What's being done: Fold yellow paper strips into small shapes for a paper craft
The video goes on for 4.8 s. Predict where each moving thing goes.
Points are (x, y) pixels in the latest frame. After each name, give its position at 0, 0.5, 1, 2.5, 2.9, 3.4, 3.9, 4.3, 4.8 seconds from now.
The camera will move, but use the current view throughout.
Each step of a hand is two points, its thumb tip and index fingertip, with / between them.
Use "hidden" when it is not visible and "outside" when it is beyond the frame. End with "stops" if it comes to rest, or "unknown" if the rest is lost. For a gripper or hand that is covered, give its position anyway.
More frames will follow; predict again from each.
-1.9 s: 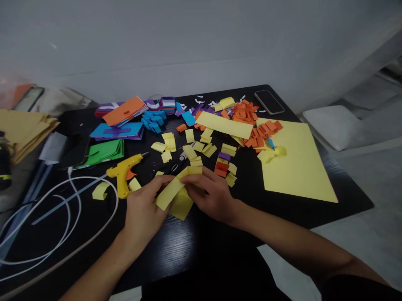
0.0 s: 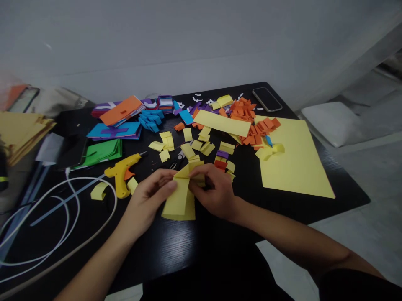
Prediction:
left hand: (172, 179)/(180, 175) (175, 179)/(178, 182) (178, 181)/(178, 182) (176, 181)/(175, 182) (178, 184)/(177, 183) (180, 184)/(178, 185) (178, 182)/(178, 184) (180, 184)/(180, 186) (182, 187)/(177, 181)
right hand: (189, 180)/(190, 177) (188, 182)/(192, 176) (188, 182)/(193, 176) (182, 184)/(190, 176) (182, 185)/(183, 172) (182, 183)/(184, 177) (182, 183)/(185, 178) (181, 188)/(185, 165) (182, 180)/(185, 179)

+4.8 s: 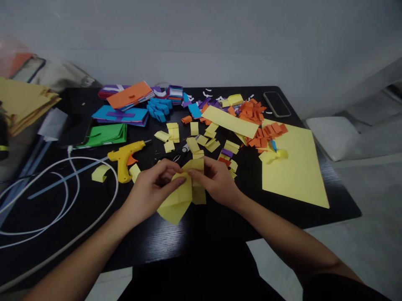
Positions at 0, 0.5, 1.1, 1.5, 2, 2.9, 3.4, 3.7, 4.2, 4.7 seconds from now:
right hand: (187, 172)/(189, 172) (186, 173)/(188, 174) (191, 171)/(191, 159) (183, 181)/(186, 176) (184, 178)/(188, 179) (185, 176)/(189, 169) (185, 178)/(185, 173) (185, 177)/(186, 173) (184, 180)/(184, 175) (182, 183)/(182, 175)

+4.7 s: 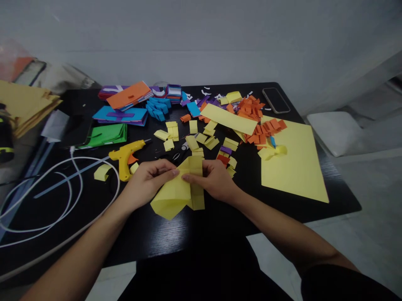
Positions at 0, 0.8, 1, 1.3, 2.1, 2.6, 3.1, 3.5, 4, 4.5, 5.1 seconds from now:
creased yellow paper strip: (180, 187) (181, 188) (181, 188) (182, 178) (183, 175) (183, 175) (180, 181) (180, 181) (180, 184) (177, 180) (179, 167)
left hand: (181, 171)/(179, 177) (180, 171)/(178, 179) (180, 171)/(179, 179) (171, 160)/(180, 160) (177, 165)/(176, 163) (176, 171)/(172, 164) (174, 175)/(178, 166) (172, 171)/(175, 165) (173, 173)/(176, 163) (162, 167)/(166, 150) (181, 171)/(174, 155)
right hand: (181, 180)/(181, 173) (182, 180)/(182, 174) (183, 177)/(183, 174) (190, 160)/(188, 166) (191, 161)/(188, 164) (190, 164)/(187, 164) (189, 171)/(183, 166) (189, 169)/(185, 169) (185, 181)/(178, 165) (188, 176)/(185, 163) (191, 173)/(191, 153)

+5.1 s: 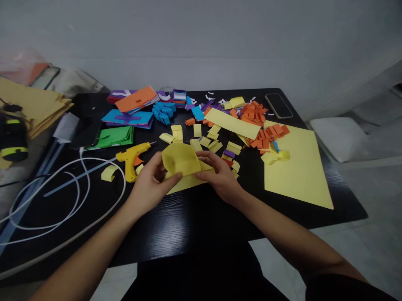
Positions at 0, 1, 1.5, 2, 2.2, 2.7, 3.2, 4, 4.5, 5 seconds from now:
creased yellow paper strip: (183, 169) (178, 173) (181, 172) (187, 173) (187, 173) (184, 177) (184, 174) (185, 180) stops
left hand: (186, 173)/(178, 158) (169, 164)/(172, 159) (172, 164)/(173, 157) (179, 169)/(180, 159) (175, 172)/(177, 158) (164, 167)/(179, 165) (180, 171)/(178, 162) (183, 174)/(182, 172) (183, 172)/(183, 171) (180, 170)/(180, 170)
right hand: (195, 175)/(195, 156) (190, 182)/(186, 162) (191, 174)/(193, 159) (199, 173)/(192, 157) (211, 172)/(192, 158) (196, 168)/(192, 159) (192, 173)/(192, 157) (190, 172)/(189, 169) (191, 171)/(190, 172) (193, 169)/(191, 172)

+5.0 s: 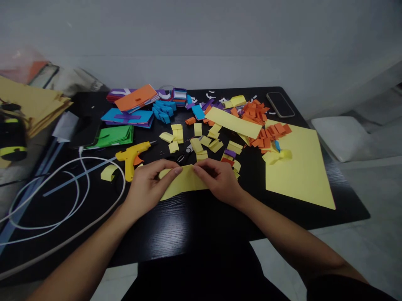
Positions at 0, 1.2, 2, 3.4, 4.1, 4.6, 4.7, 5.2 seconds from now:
creased yellow paper strip: (185, 180) (182, 175) (181, 173) (188, 176) (192, 186) stops
left hand: (180, 169)/(180, 170) (175, 164)/(174, 165) (175, 163)/(174, 165) (180, 168)/(179, 168) (186, 176)/(185, 171) (183, 173)/(182, 171) (183, 173)/(181, 173) (184, 173)/(183, 175)
right hand: (193, 168)/(191, 171) (195, 166)/(194, 170) (195, 166)/(193, 168) (191, 170)/(192, 169) (186, 178)/(187, 175) stops

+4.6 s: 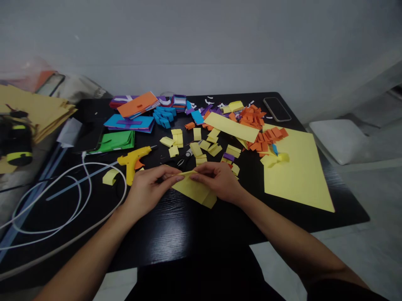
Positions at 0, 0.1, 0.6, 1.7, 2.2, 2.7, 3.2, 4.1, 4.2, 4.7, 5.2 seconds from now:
creased yellow paper strip: (193, 188) (192, 188) (193, 191) (193, 191) (195, 193) (194, 194) (195, 194) (191, 193) (190, 190) (189, 198) (187, 189)
left hand: (183, 177)/(181, 175) (183, 176)/(181, 177) (184, 177)/(183, 179) (180, 176)/(180, 178) (181, 178)/(181, 180) (181, 178)/(181, 180) (182, 177)/(182, 180) (177, 176)/(176, 180) (175, 174)/(175, 178) (184, 179)/(184, 183) (183, 174)/(182, 176)
right hand: (189, 177)/(189, 176) (189, 177)/(189, 176) (187, 180)/(188, 178) (191, 173)/(190, 176) (188, 177)/(189, 178) (188, 178)/(188, 180) (188, 178)/(189, 180) (189, 178)/(191, 178) (187, 180)/(189, 180) (183, 184)/(186, 188) (185, 189)/(188, 185)

